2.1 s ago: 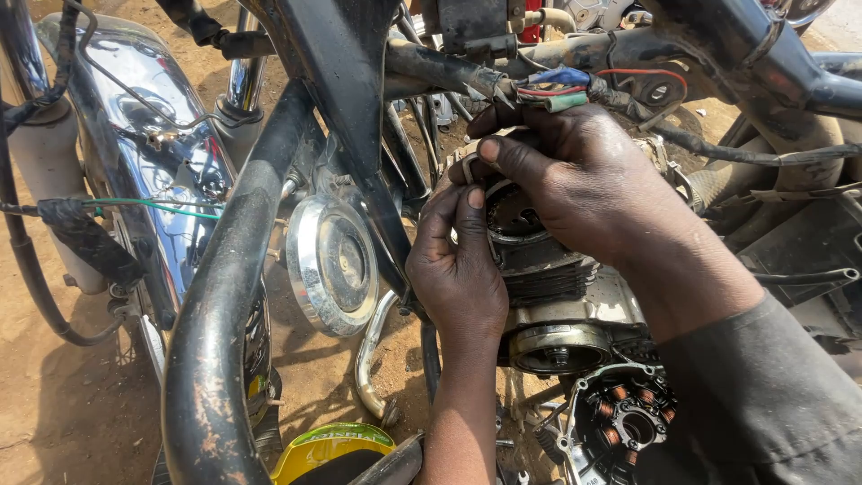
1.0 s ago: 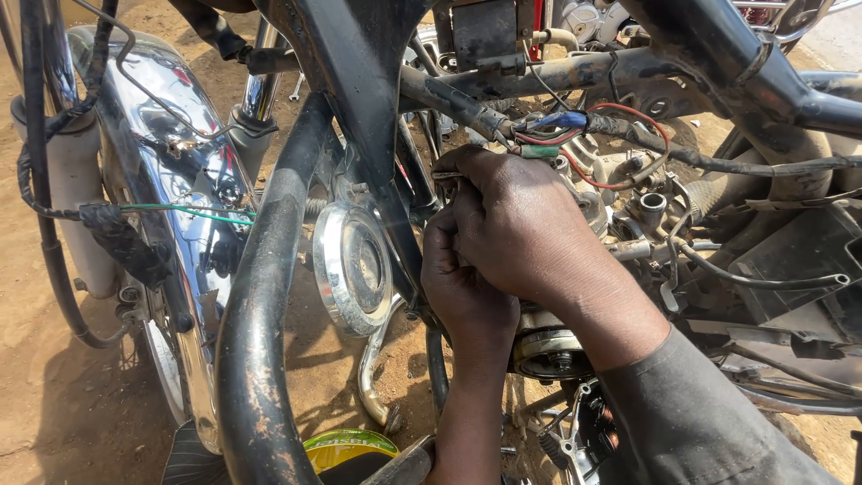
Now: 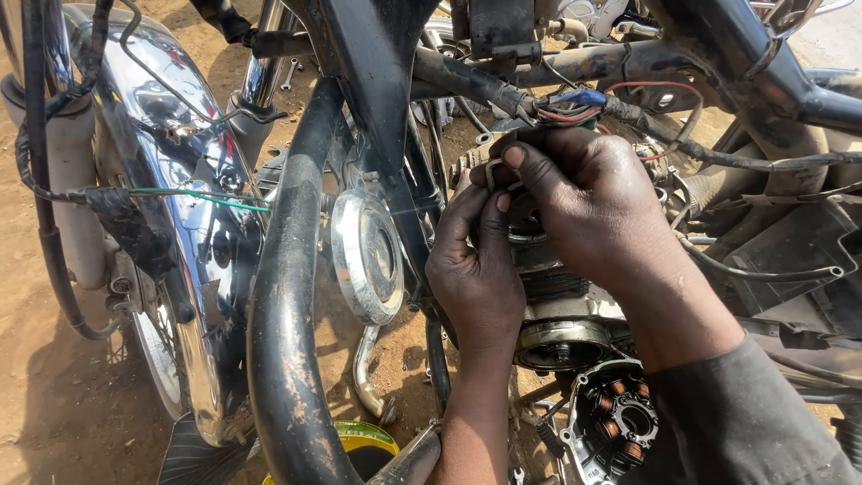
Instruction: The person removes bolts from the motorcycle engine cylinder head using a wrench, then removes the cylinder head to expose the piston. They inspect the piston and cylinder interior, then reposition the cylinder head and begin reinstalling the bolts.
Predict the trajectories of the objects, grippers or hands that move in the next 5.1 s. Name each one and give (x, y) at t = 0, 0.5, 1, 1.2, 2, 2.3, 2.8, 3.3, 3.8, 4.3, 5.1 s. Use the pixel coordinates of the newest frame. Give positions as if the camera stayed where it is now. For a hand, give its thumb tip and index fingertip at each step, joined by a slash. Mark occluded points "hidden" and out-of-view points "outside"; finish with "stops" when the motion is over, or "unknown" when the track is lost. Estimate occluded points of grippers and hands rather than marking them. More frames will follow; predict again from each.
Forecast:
L-shaped metal hex key: (490, 172) hidden hidden hidden hidden (459, 170) (430, 205) (461, 205) (489, 205) (497, 216) (516, 223)
left hand: (498, 200)/(492, 179) (492, 218)/(496, 204) (455, 211)/(485, 221) (483, 207)/(484, 193) (495, 205)/(492, 219) (492, 212)/(488, 217) (446, 214)/(478, 214) (450, 221)/(466, 209) (492, 210)/(469, 214) (485, 206)/(472, 191) (500, 206)/(492, 196)
right hand: (508, 152)/(495, 171) (480, 175)/(482, 142) (443, 217)/(450, 179) (490, 184)/(479, 147) (472, 168)/(515, 167) (479, 189)/(454, 164) (434, 231)/(437, 186) (458, 184)/(456, 172) (484, 169)/(461, 165) (514, 176)/(493, 189) (534, 163)/(477, 155)

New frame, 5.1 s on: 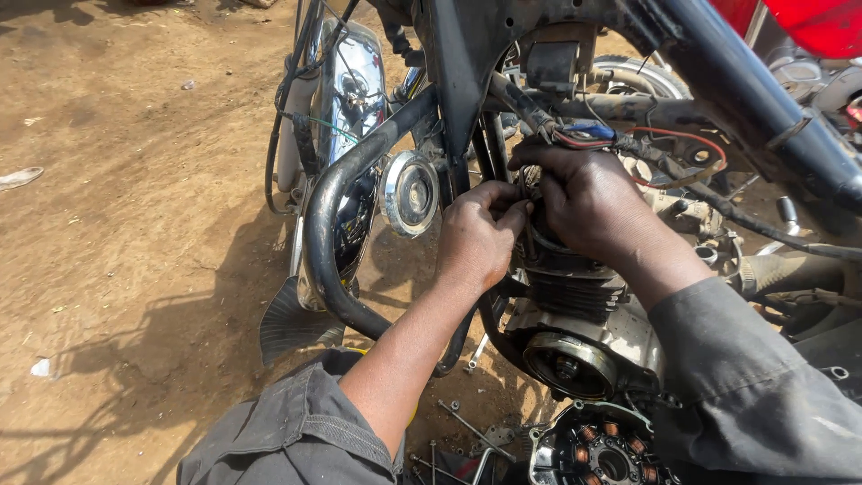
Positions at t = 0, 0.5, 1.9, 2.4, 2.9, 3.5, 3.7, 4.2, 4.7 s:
L-shaped metal hex key: (528, 220) hidden (490, 173) (501, 183) (512, 194) (526, 209) (525, 204) hidden hidden
left hand: (522, 204)/(523, 197) (514, 179)/(518, 188) (513, 203)/(519, 206) (513, 207)/(514, 210) (518, 200)/(518, 195) (519, 181)/(516, 176) (524, 189)/(524, 182) (519, 192)/(521, 186) (514, 192)/(525, 195)
right hand: (547, 175)/(510, 158) (514, 174)/(514, 160) (503, 174)/(478, 156) (495, 174)/(505, 176) (521, 176)/(508, 161) (537, 167)/(507, 171) (537, 169)/(507, 172) (512, 167)/(534, 171) (490, 178)/(468, 168)

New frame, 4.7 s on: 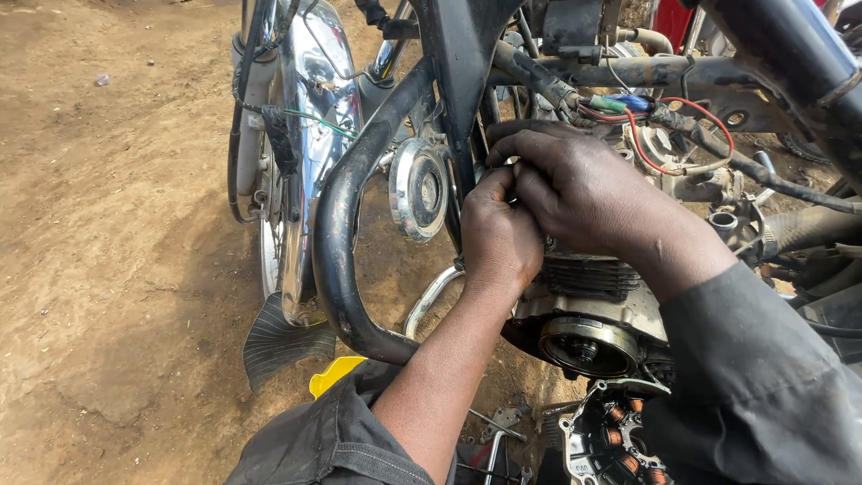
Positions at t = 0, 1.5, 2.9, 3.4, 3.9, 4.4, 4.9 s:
L-shaped metal hex key: hidden (538, 192) (541, 158) (534, 148) (534, 191) (538, 191) (542, 184)
left hand: (531, 177)/(541, 179) (520, 170)/(534, 184) (552, 161)/(547, 172) (539, 147)/(549, 170) (526, 158)/(532, 174) (602, 261)/(516, 190) (594, 260)/(551, 214)
right hand: (514, 167)/(485, 156) (557, 155)/(527, 150) (544, 136)/(537, 118) (532, 150)/(515, 132) (537, 140)/(522, 135) (542, 136)/(525, 136) (563, 134)/(544, 130)

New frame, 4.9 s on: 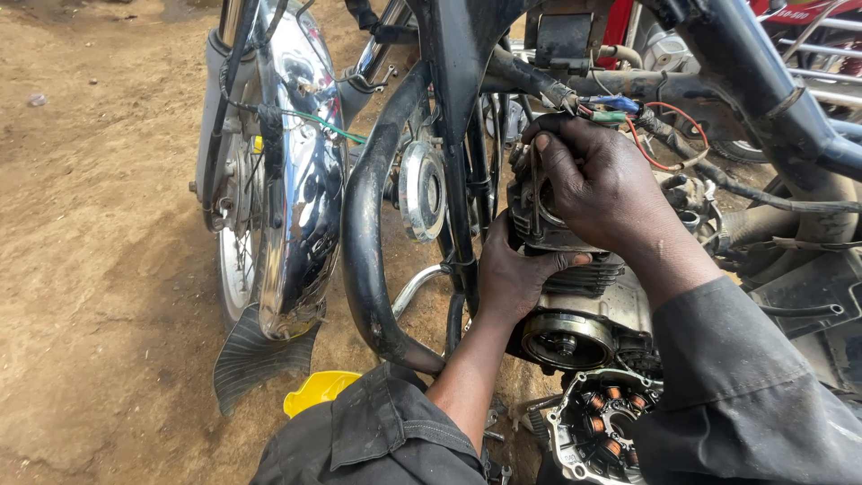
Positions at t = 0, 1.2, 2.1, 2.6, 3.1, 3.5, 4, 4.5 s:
L-shaped metal hex key: (535, 189) (516, 130) (499, 184) (498, 173) (538, 129) hidden hidden hidden
left hand: (582, 258)/(538, 217) (590, 250)/(523, 194) (585, 242)/(517, 194) (586, 244)/(526, 194) (594, 248)/(524, 193) (580, 245)/(511, 192) (565, 250)/(500, 202) (579, 241)/(503, 199)
right hand: (555, 142)/(535, 137) (518, 120)/(529, 154) (534, 110)/(512, 156) (510, 138)/(501, 129) (534, 144)/(526, 148) (522, 157)/(518, 145) (575, 131)/(568, 128) (552, 109)/(539, 150)

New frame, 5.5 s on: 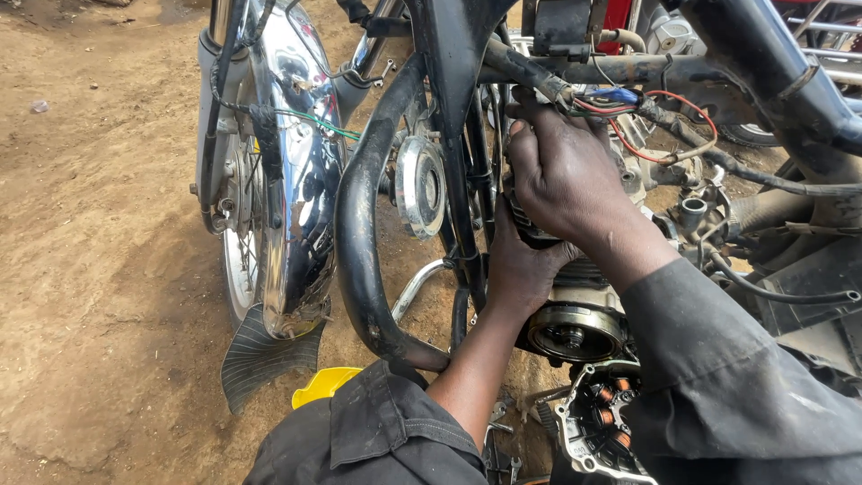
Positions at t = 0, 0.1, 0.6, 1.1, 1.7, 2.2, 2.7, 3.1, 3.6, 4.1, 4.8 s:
L-shaped metal hex key: hidden hidden (552, 153) (483, 211) (630, 252) (625, 338) (619, 338) (622, 342) (631, 335) stops
left hand: (590, 224)/(504, 180) (588, 240)/(498, 182) (566, 238)/(500, 182) (561, 242)/(512, 194) (593, 245)/(516, 190) (554, 240)/(510, 206) (548, 240)/(511, 206) (576, 205)/(483, 197) (556, 194)/(536, 177) (564, 193)/(523, 174) (577, 211)/(505, 184)
right hand: (517, 125)/(517, 125) (519, 132)/(507, 154) (527, 140)/(516, 124) (520, 140)/(503, 167) (614, 248)/(612, 226) (655, 247)/(646, 251) (644, 247)/(633, 262) (648, 249)/(641, 270) (652, 254)/(654, 277) (654, 256)/(647, 276) (648, 258)/(638, 272)

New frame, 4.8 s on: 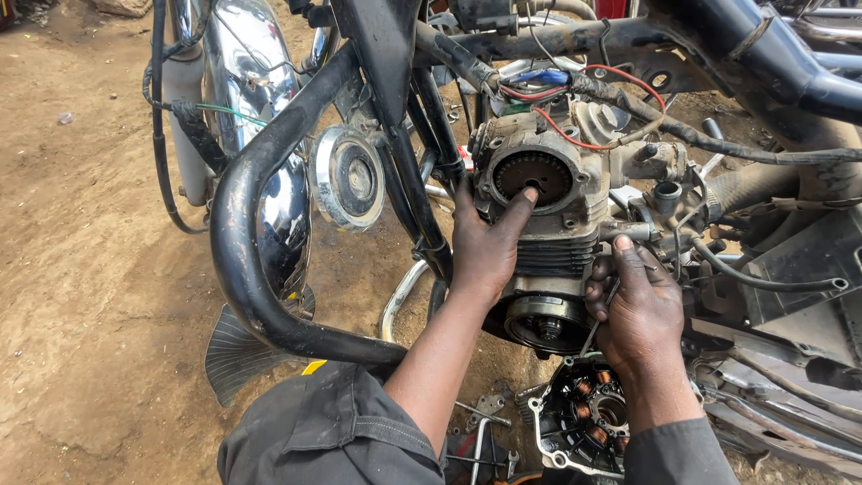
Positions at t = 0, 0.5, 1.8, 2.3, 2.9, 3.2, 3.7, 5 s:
L-shaped metal hex key: (599, 318) (598, 315) (649, 280) (725, 309) (687, 278) (687, 263) (672, 252) (698, 274)
left hand: (533, 189)/(469, 165) (533, 176)/(539, 153) (530, 165)/(530, 158) (538, 170)/(535, 156) (543, 175)/(530, 157) (527, 168)/(525, 163) (512, 169)/(520, 164) (501, 172)/(511, 169)
right hand: (622, 238)/(611, 253) (617, 249)/(610, 249) (628, 254)/(629, 241) (693, 272)/(706, 258) (655, 257)/(691, 249) (667, 244)/(708, 233) (640, 254)/(680, 226) (671, 248)/(716, 217)

